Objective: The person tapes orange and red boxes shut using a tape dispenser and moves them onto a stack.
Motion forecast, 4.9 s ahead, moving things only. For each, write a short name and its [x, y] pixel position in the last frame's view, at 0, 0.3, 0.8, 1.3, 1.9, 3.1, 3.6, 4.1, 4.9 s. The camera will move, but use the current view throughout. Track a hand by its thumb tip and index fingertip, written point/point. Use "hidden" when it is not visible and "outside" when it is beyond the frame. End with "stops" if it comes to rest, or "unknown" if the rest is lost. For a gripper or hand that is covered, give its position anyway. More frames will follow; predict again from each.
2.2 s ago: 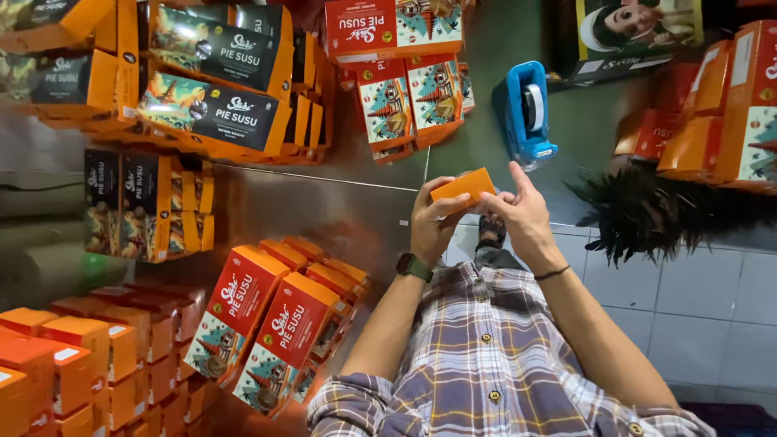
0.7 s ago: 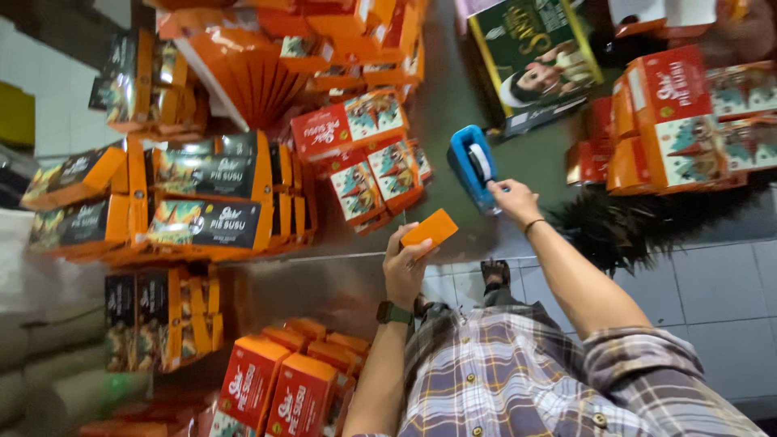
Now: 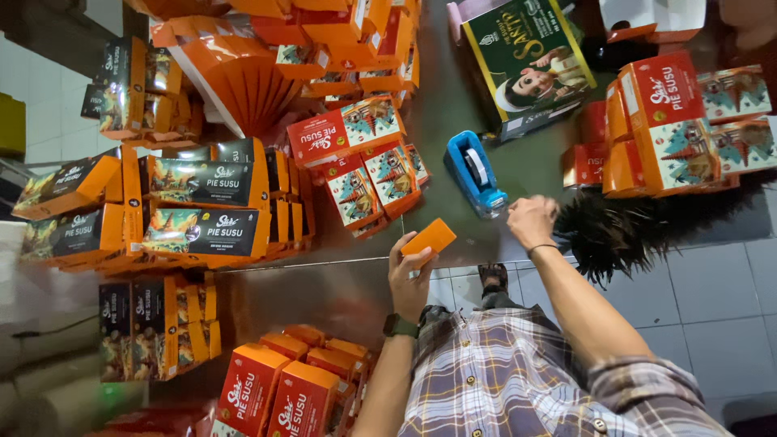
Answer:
red and orange Pie Susu box: [429, 239] [430, 236] [436, 237] [412, 287] outside outside outside outside outside
red and orange Pie Susu box: [345, 130] [345, 130] [345, 130] [345, 130] [345, 130] [345, 130] [345, 130] [352, 133] [427, 239]
left hand: [433, 261]/[430, 250] [436, 266]/[435, 258] [442, 268]/[439, 268] [421, 346]/[420, 343] outside outside outside [318, 401]/[321, 402] [407, 258]/[394, 232]
right hand: [507, 213]/[511, 209] [473, 255]/[471, 218] [437, 249]/[450, 212] [418, 266]/[404, 265] outside/[220, 433] outside [290, 303]/[273, 296] [366, 165]/[353, 110] [491, 222]/[499, 206]

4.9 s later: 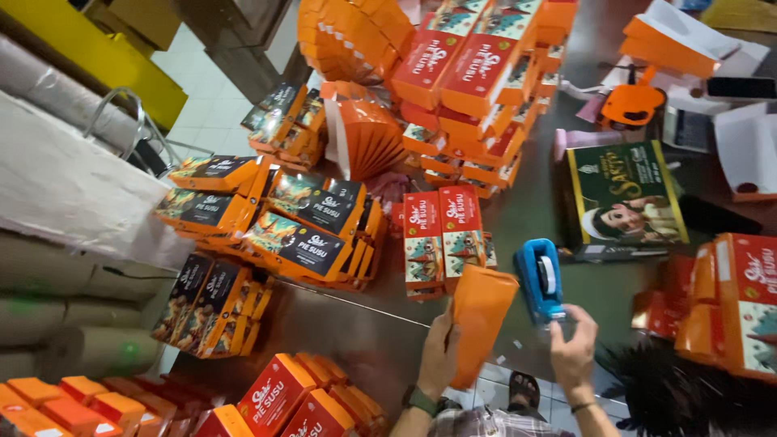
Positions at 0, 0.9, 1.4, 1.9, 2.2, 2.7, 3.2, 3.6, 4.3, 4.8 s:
red and orange Pie Susu box: [478, 323] [472, 327] [477, 322] [476, 323] [474, 325] [492, 340] [492, 325] [486, 327] [492, 329] [495, 332]
left hand: [457, 332]/[452, 305] [479, 342]/[481, 337] [470, 343]/[469, 340] [470, 342]/[466, 340] [469, 342]/[459, 339] [497, 348]/[481, 308] [497, 348]/[493, 332] [491, 347]/[486, 332] [496, 347]/[499, 340] [496, 351]/[500, 352]
right hand: [546, 331]/[557, 318] [556, 323]/[555, 331] [494, 352]/[501, 346] [471, 329]/[482, 348] [478, 335]/[485, 344] [512, 345]/[512, 337] [546, 297]/[545, 308] [560, 317]/[556, 327] [530, 344]/[542, 313] [511, 333]/[519, 324]

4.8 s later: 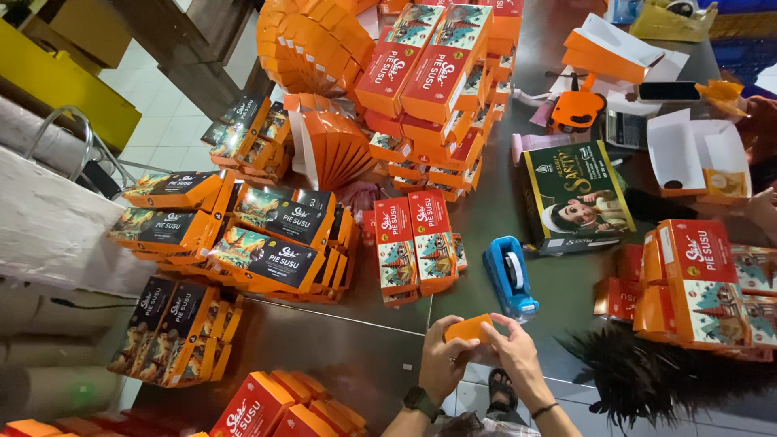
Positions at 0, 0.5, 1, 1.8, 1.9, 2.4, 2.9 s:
left hand: [471, 348]/[474, 349] [449, 332]/[442, 322] [467, 341]/[437, 309] [469, 345]/[464, 339] [469, 344]/[464, 339] [459, 349]/[462, 341] [461, 349]/[462, 347]
right hand: [484, 330]/[491, 321] [489, 335]/[498, 345] [481, 349]/[482, 335] [527, 313]/[526, 322] [527, 319]/[527, 328] [500, 334]/[511, 308] [456, 327]/[481, 308]

